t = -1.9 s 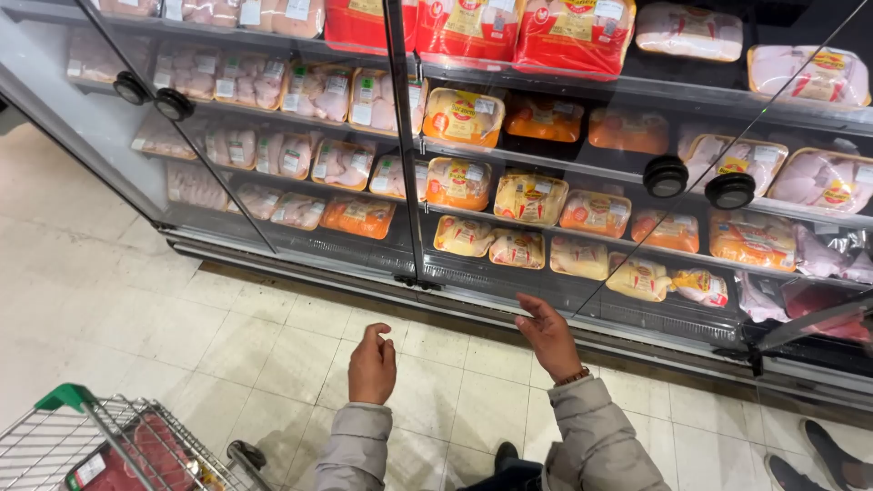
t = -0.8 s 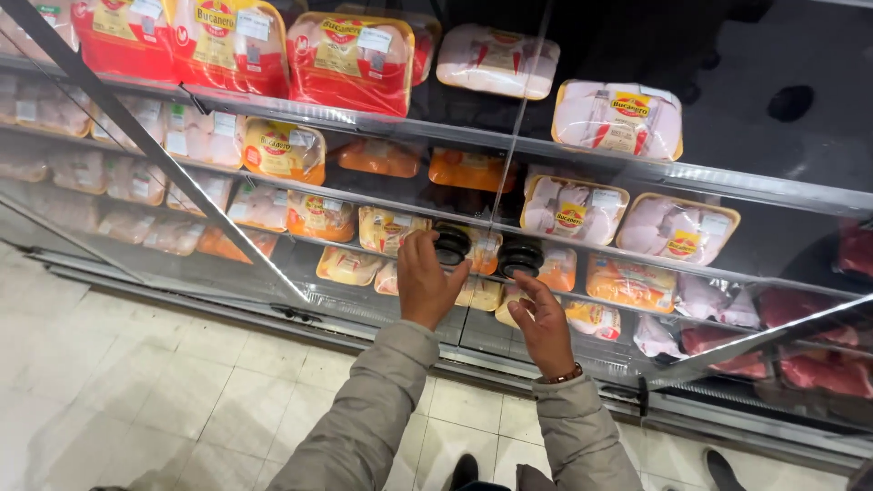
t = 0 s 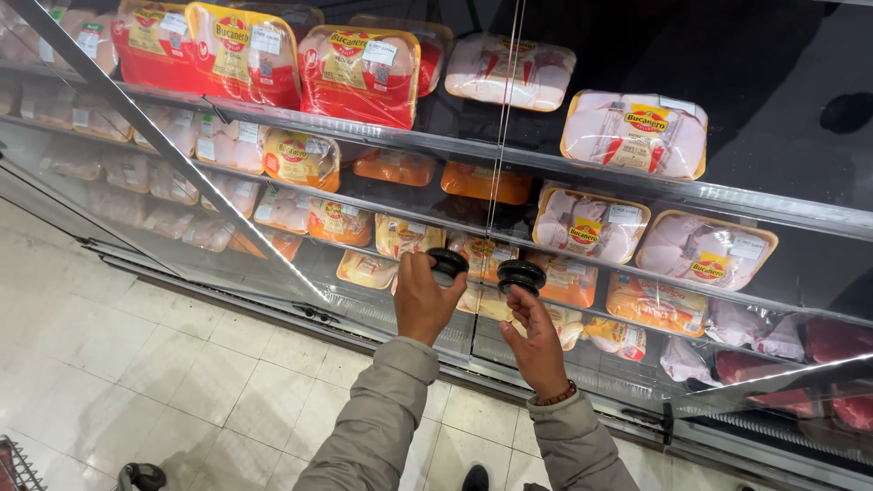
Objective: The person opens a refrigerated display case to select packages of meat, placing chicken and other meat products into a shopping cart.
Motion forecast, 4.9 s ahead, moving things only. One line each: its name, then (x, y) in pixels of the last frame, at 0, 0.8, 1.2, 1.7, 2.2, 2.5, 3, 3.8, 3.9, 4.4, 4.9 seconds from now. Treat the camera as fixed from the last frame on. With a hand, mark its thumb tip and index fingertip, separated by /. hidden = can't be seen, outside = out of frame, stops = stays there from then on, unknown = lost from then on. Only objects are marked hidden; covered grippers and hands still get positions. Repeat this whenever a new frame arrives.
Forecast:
glass fridge door with round black knob: (341, 184) (344, 227) (306, 259) (241, 285) (197, 296) (186, 299) (145, 302) (135, 300) (135, 299) (124, 301) (109, 293)
left hand: (463, 280)/(432, 265) (366, 421)/(337, 401) outside/(234, 482) outside outside outside outside outside outside outside outside
right hand: (501, 324)/(514, 289) (417, 446)/(433, 397) outside/(367, 475) outside outside outside outside outside outside outside outside

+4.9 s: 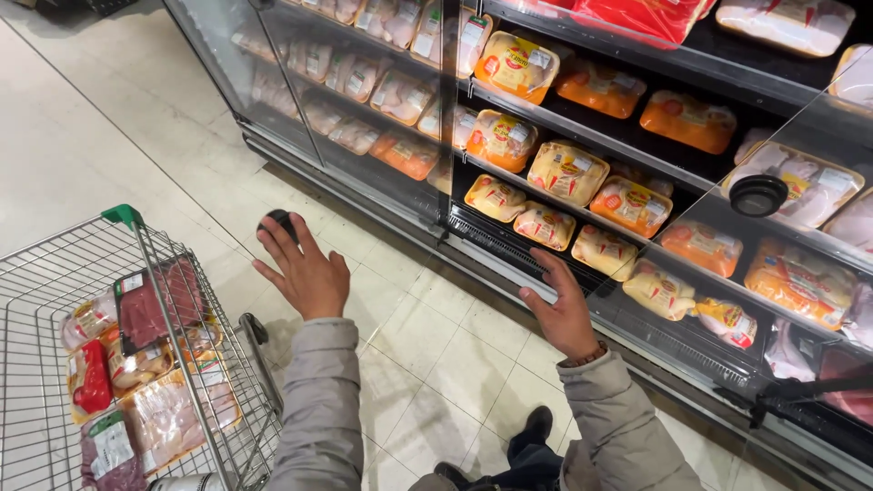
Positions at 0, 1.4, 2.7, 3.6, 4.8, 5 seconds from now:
glass fridge door with round black knob: (307, 150) (275, 86) stops
left hand: (333, 259)/(294, 217) (527, 172)/(517, 127) (520, 23)/outside outside outside outside
right hand: (521, 290)/(532, 250) (630, 184)/(651, 143) (595, 23)/outside outside outside outside

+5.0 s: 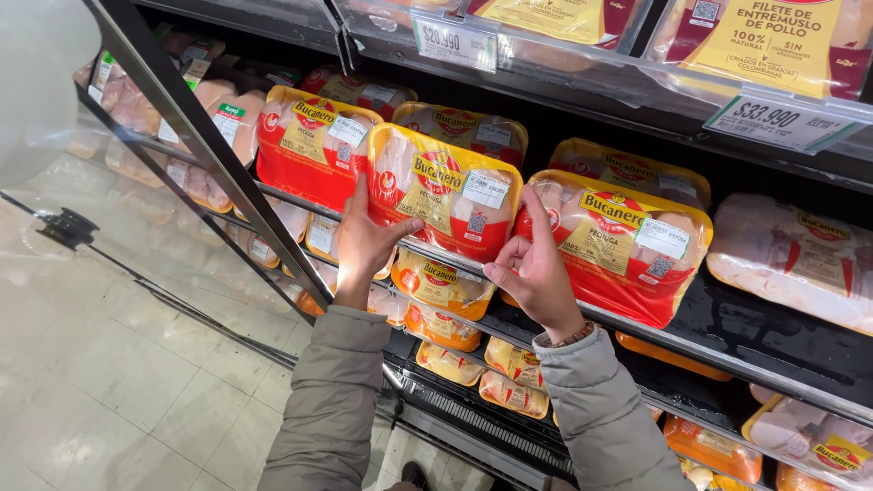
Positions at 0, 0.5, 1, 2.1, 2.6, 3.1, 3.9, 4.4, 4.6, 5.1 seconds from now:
red and yellow Bucanero chicken breast tray: (442, 192) (441, 195) (447, 185) (554, 221) (541, 229) (534, 235) (536, 235) (533, 235) stops
left hand: (421, 218)/(358, 175) (424, 223)/(357, 176) (420, 205)/(351, 157) (514, 237)/(456, 180) (517, 254)/(463, 189) (513, 262)/(457, 198) stops
right hand: (486, 266)/(529, 191) (486, 269)/(531, 199) (490, 271)/(544, 197) (587, 300)/(645, 233) (598, 300)/(642, 252) (594, 304)/(639, 258) (599, 299)/(639, 255) (589, 304)/(601, 260) (587, 303)/(599, 260) (586, 308)/(597, 266)

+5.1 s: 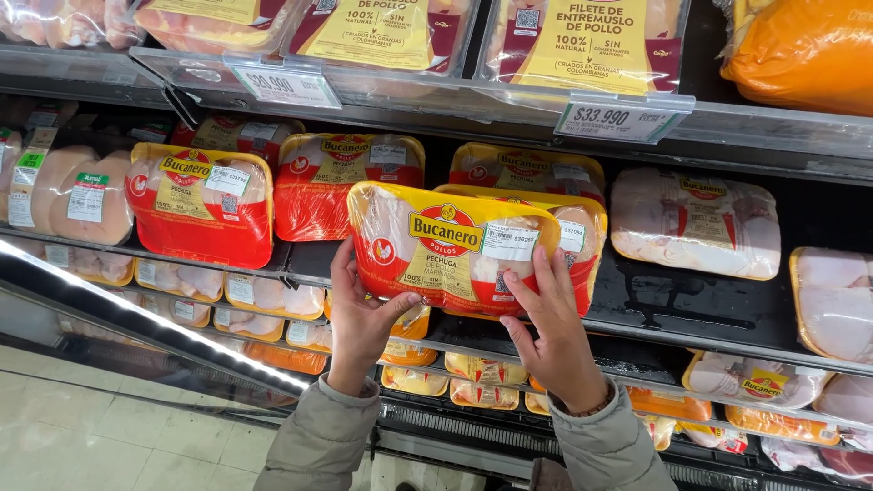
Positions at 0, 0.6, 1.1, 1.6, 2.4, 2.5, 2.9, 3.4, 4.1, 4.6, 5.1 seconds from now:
glass fridge door with round black knob: (123, 389) (123, 389) (123, 389) (123, 389) (123, 389) (123, 389) (123, 389) (123, 389) (123, 389) (123, 389) outside
red and yellow Bucanero chicken breast tray: (452, 251) (453, 252) (457, 248) (455, 251) (432, 385) (431, 419) outside outside outside hidden hidden
left hand: (418, 292)/(355, 240) (419, 293)/(356, 241) (415, 294)/(345, 232) (417, 299)/(347, 233) (410, 452)/(320, 386) outside/(316, 416) outside outside outside unknown
right hand: (503, 320)/(504, 276) (504, 321)/(505, 278) (511, 317)/(522, 270) (512, 318)/(562, 248) (505, 448)/(526, 332) (503, 482)/(511, 371) outside outside outside unknown

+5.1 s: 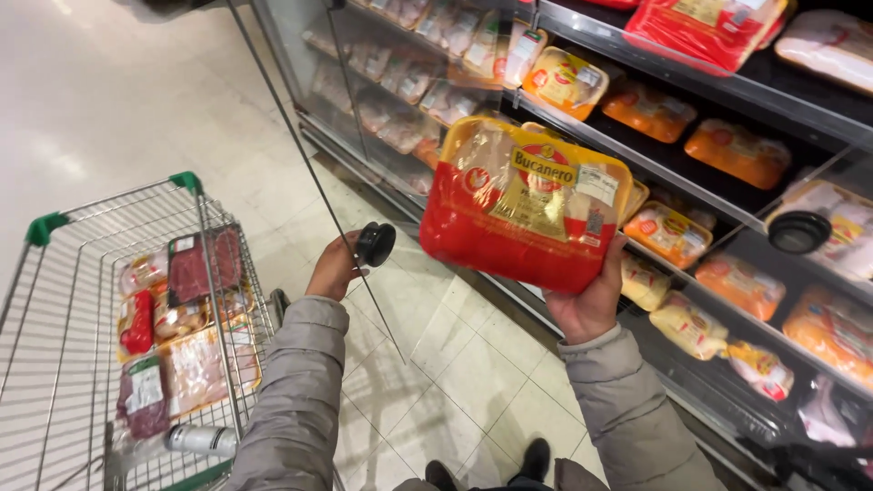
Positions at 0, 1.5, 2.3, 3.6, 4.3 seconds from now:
glass fridge door with round black knob: (402, 157) (519, 175) (613, 142) (623, 121) (623, 121)
red and yellow Bucanero chicken breast tray: (525, 205) (814, 351) (855, 293) (843, 140) (516, 196)
left hand: (359, 234)/(369, 232) (569, 264)/(558, 264) (750, 225)/(716, 221) (710, 163)/(718, 157) (466, 217)/(428, 193)
right hand: (631, 221)/(574, 207) outside outside outside (591, 160)/(552, 166)

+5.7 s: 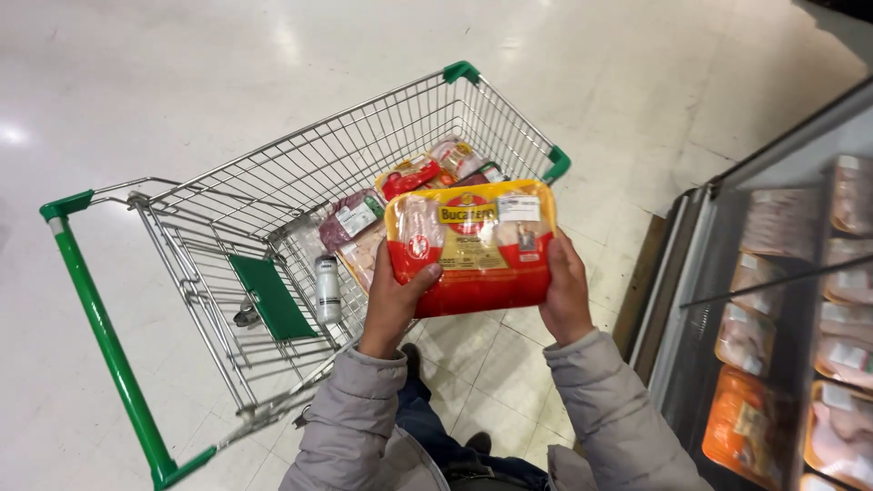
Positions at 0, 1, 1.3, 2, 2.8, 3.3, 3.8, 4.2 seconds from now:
red and yellow Bucanero chicken breast tray: (471, 248) (367, 213) (372, 219) (380, 198) (475, 226) hidden hidden hidden
left hand: (456, 260)/(411, 225) (362, 216)/(349, 224) (365, 225)/(352, 232) (373, 198)/(349, 191) (667, 234)/(656, 198) (838, 438)/(854, 417) (801, 468)/(816, 473) (784, 464)/(757, 473)
right hand: (552, 237)/(538, 215) (394, 213)/(398, 203) (400, 220)/(403, 207) (443, 184)/(442, 164) (796, 379)/(832, 363) outside outside outside

